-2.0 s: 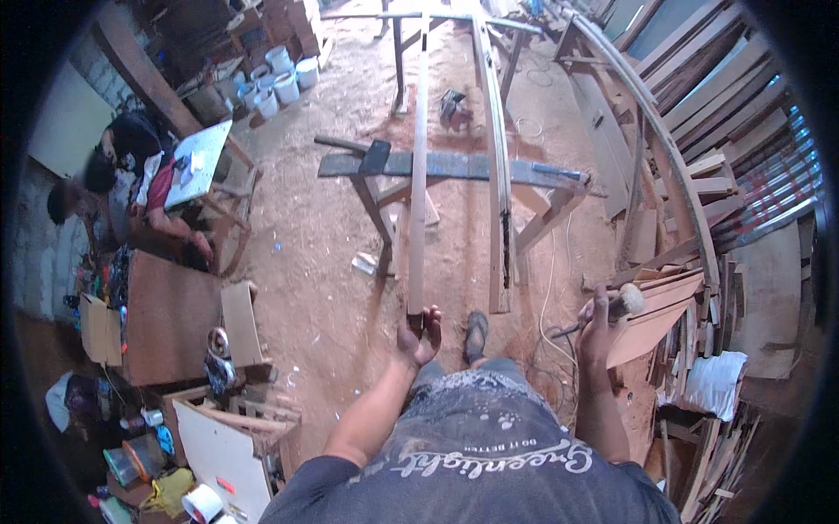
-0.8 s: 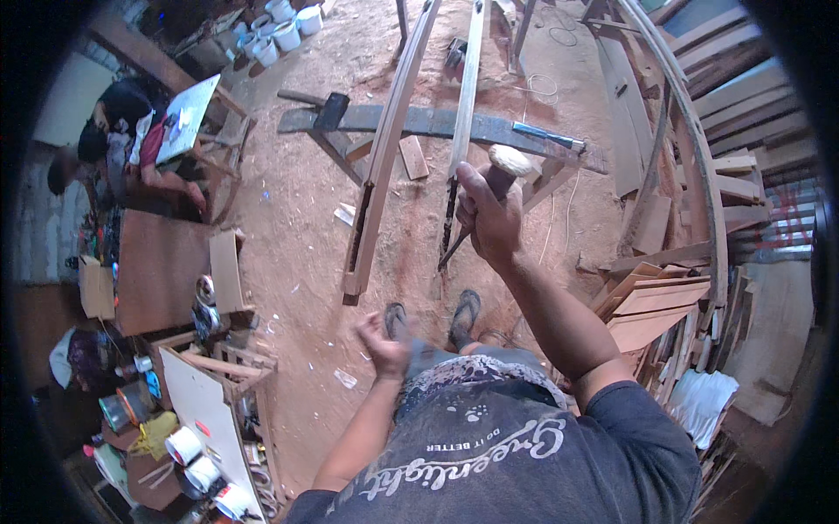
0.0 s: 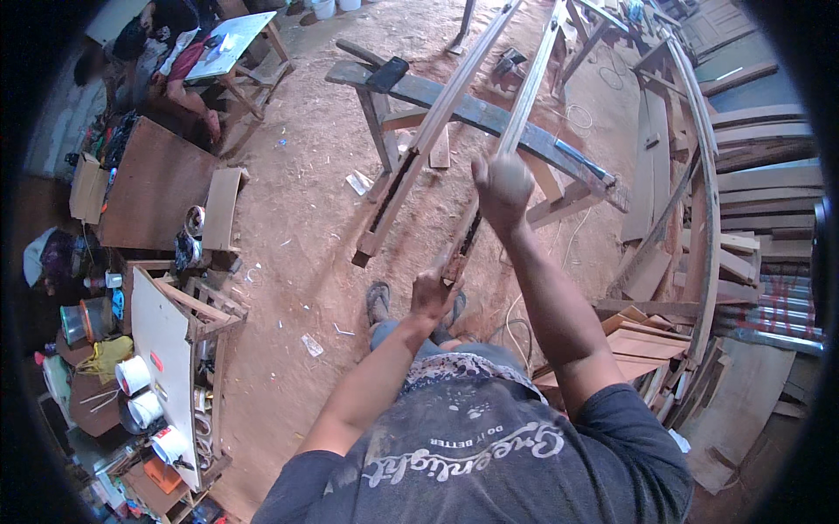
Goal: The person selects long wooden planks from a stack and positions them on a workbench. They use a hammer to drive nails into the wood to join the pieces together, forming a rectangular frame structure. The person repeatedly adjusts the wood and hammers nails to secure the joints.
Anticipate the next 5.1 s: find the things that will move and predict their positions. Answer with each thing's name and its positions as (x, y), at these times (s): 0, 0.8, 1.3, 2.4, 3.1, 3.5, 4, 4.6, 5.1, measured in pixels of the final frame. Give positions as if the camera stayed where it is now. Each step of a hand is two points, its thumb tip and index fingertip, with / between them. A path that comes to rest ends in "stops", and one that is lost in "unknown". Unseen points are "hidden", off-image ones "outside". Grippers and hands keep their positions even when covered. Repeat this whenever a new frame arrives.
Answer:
chisel with mushroomed wooden handle: (499, 186) (533, 142) (477, 248) (614, 329) (590, 331) (581, 335) (580, 329) (606, 260) (517, 205)
long pale mortised wooden plank: (511, 128) (522, 106) (514, 113) (535, 98) (495, 146) (497, 137) (499, 132) (523, 135) (515, 141)
left hand: (460, 276)/(453, 263) (460, 284)/(452, 254) (458, 277)/(452, 258) (456, 272)/(451, 270) (431, 255)/(445, 257) (422, 262)/(433, 262) (423, 252)/(438, 258) (463, 274)/(446, 257) (466, 276)/(451, 258)
right hand: (459, 169)/(477, 189) (494, 136)/(499, 155) (460, 198)/(474, 209) (592, 305)/(592, 317) (568, 313)/(573, 320) (563, 315)/(566, 324) (560, 311)/(561, 323) (611, 237)/(611, 244) (493, 180)/(501, 195)

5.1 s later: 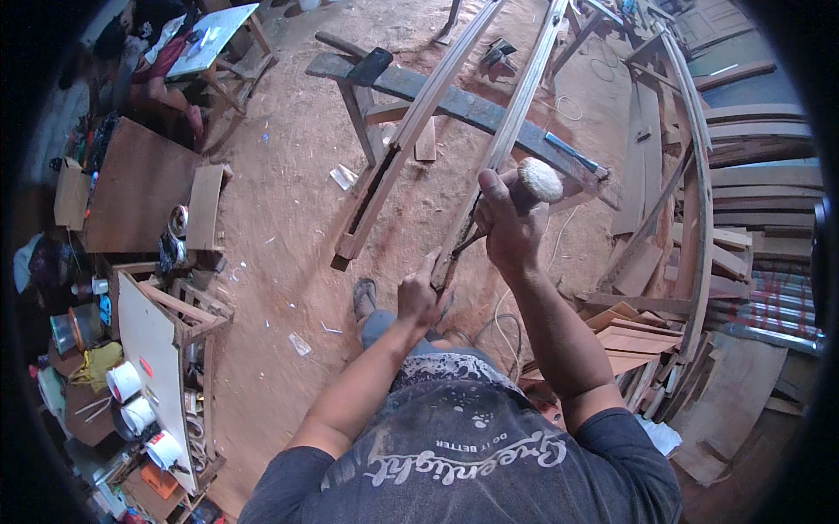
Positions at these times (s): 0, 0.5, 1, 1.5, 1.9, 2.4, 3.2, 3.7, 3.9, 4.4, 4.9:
chisel with mushroomed wooden handle: (509, 206) (507, 200) (483, 263) (499, 187) (466, 251) (613, 290) (577, 322) (563, 306) (575, 307) (580, 237) (475, 290)
long pale mortised wooden plank: (506, 135) (500, 140) (508, 134) (513, 121) (506, 133) (522, 110) (481, 111) (506, 89) (514, 98) (514, 138) (513, 142)
left hand: (454, 277)/(437, 257) (454, 278)/(439, 252) (451, 284)/(440, 248) (455, 274)/(445, 257) (453, 279)/(439, 249) (461, 271)/(454, 263) (402, 253)/(420, 259) (418, 247)/(433, 257) (440, 257)/(441, 255) (462, 285)/(442, 267) (464, 290)/(450, 259)
right hand: (483, 178)/(491, 195) (475, 191)/(478, 202) (441, 273)/(443, 268) (464, 170)/(482, 178) (445, 213)/(461, 220) (605, 271)/(606, 286) (559, 304)/(560, 316) (540, 291)/(543, 299) (559, 285)/(560, 293) (594, 205)/(590, 223) (440, 281)/(451, 276)

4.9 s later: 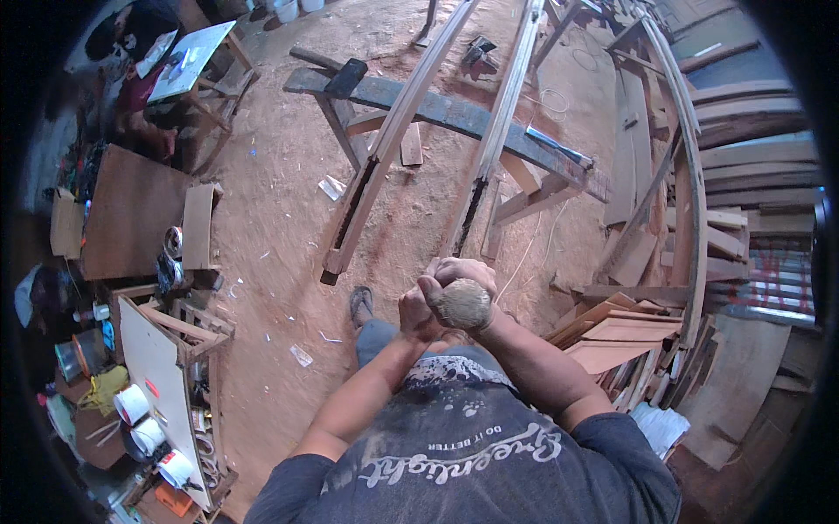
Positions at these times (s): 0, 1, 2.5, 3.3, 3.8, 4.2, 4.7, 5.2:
chisel with mushroomed wooden handle: (460, 297) (602, 242) (562, 318) (552, 239) (524, 153) (502, 184) (508, 163) (495, 192)
long pale mortised wooden plank: (493, 144) (513, 115) (543, 118) (501, 153) (492, 150) (508, 135) (525, 116) (525, 135)
left hand: (454, 296)/(438, 266) (450, 284)/(434, 260) (445, 280)/(442, 272) (454, 291)/(434, 272) (453, 297)/(433, 262) (454, 297)/(434, 265) (452, 295)/(433, 265) (453, 287)/(441, 278)
right hand: (425, 291)/(436, 285) (572, 218)/(568, 228) (542, 298)/(545, 311) (566, 206)/(564, 232) (482, 138)/(490, 159) (467, 184)/(474, 198) (470, 166)/(479, 181) (453, 180)/(469, 187)

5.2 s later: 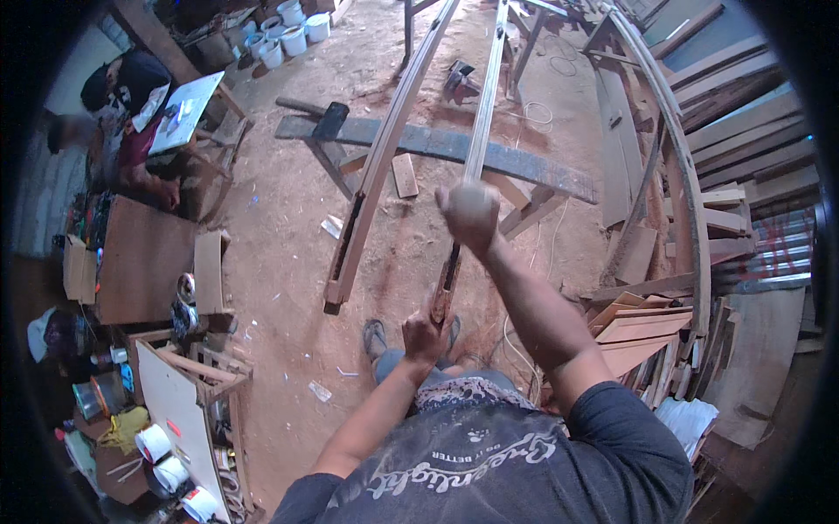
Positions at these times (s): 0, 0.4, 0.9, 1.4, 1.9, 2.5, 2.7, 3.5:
chisel with mushroomed wooden handle: (469, 210) (559, 276) (594, 323) (580, 324) (567, 320) (560, 322) (551, 304) (387, 227)
long brown mortised wooden plank: (385, 141) (385, 141) (385, 141) (385, 141) (385, 141) (385, 141) (319, 132) (386, 158)
long pale mortised wooden plank: (477, 152) (463, 134) (461, 150) (474, 125) (490, 123) (444, 148) stops
left hand: (449, 307)/(437, 300) (446, 303)/(428, 291) (418, 298)/(442, 300) (423, 293)/(447, 296) (444, 310)/(428, 290) (362, 308)/(332, 284) (370, 293)/(352, 271) (394, 309)/(385, 294)
right hand: (429, 206)/(445, 210) (530, 265)/(531, 271) (586, 305)/(589, 318) (566, 305)/(568, 314) (550, 303)/(553, 314) (551, 301)/(554, 312) (548, 277)/(552, 291) (352, 210)/(364, 222)

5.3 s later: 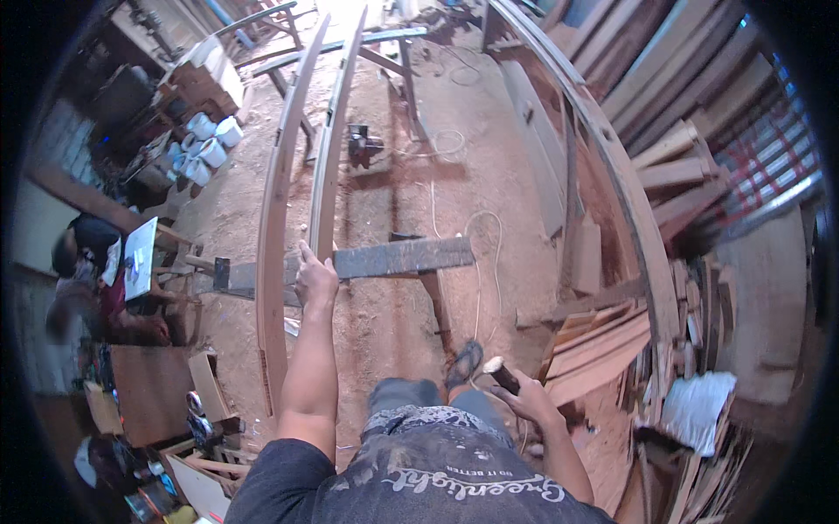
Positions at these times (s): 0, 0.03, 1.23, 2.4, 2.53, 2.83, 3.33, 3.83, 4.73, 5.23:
chisel with mushroomed wooden handle: (505, 380) (514, 373) (371, 50) (331, 82) (332, 85) (334, 86) (349, 85) (341, 90) (309, 73) (286, 129)
long brown mortised wooden plank: (278, 190) (278, 190) (278, 190) (278, 190) (278, 190) (278, 190) (278, 190) (278, 190) (278, 190) (302, 180)
long pale mortised wooden plank: (326, 177) (329, 171) (329, 134) (335, 139) (334, 139) (332, 140) (335, 149) (338, 161) (329, 138) (329, 138)
left hand: (329, 257)/(301, 240) (327, 258)/(300, 240) (343, 164)/(329, 170) (351, 170)/(336, 179) (350, 169)/(335, 177) (349, 169)/(335, 173) (350, 167)/(342, 171) (338, 161)/(334, 164) (308, 149)/(284, 160) (302, 187)/(290, 199)
right hand: (495, 389)/(509, 376) (502, 384)/(516, 371) (365, 28)/(374, 38) (317, 95)/(326, 95) (314, 95)/(325, 95) (320, 79)/(334, 82) (339, 60)/(349, 63) (327, 79)/(337, 83) (301, 46)/(309, 54) (267, 141)/(277, 139)

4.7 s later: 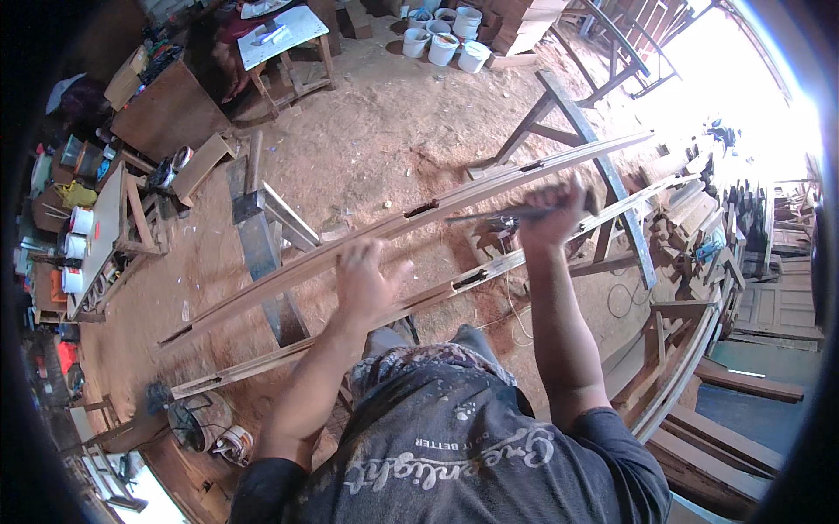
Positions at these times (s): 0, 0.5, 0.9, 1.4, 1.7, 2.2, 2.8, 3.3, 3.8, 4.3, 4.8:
chisel with mushroomed wooden handle: (531, 212) (426, 223) (476, 200) (498, 185) (467, 214) (474, 184) (581, 166) (559, 164) (580, 160) (541, 183) (580, 164)
long brown mortised wooden plank: (393, 224) (389, 244) (391, 242) (394, 241) (393, 245) (393, 230) (473, 197) (486, 199) (478, 196) (473, 211) (477, 204)
left hand: (410, 266)/(384, 236) (374, 258)/(355, 247) (373, 257)/(360, 244) (376, 257)/(358, 242) (374, 260)/(357, 247) (373, 252)/(354, 238) (458, 227)/(434, 195) (463, 217)/(445, 208) (465, 211)/(444, 205) (463, 225)/(449, 209) (469, 213)/(451, 201)
right hand: (576, 175)/(564, 197) (397, 203)/(410, 212) (494, 173)/(490, 186) (532, 147)/(529, 169) (448, 196)/(452, 195) (480, 160)/(481, 170) (606, 145)/(602, 157) (569, 141)/(568, 155) (613, 139)/(609, 149) (534, 160)/(537, 167) (608, 142)/(608, 155)

